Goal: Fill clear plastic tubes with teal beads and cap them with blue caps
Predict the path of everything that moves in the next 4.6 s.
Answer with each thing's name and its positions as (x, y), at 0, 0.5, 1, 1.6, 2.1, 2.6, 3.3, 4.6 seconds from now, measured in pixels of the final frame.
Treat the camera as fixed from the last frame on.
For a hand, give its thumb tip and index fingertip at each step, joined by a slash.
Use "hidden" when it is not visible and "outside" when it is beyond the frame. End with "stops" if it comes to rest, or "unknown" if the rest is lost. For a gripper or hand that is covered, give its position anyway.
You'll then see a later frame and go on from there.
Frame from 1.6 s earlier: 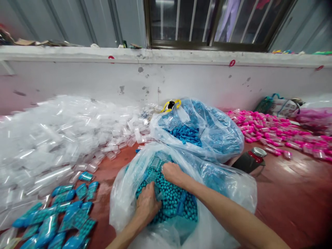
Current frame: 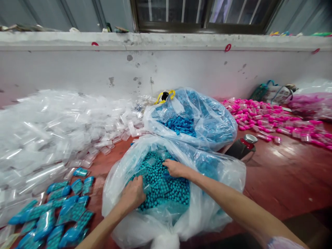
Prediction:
clear plastic tube: (146, 188) (144, 183) (147, 180) (147, 180) (150, 161) (152, 166) (156, 174) (155, 187)
left hand: (139, 192)/(142, 183) (142, 189)/(143, 181) (143, 187)/(144, 180) (143, 186)/(141, 173) (152, 178)/(148, 166) unknown
right hand: (169, 170)/(163, 169) (161, 188)/(159, 184) (174, 202)/(174, 202) (158, 152)/(158, 150) (157, 152)/(153, 157) (147, 170)/(146, 162) (183, 176)/(176, 176) (170, 179)/(167, 175)

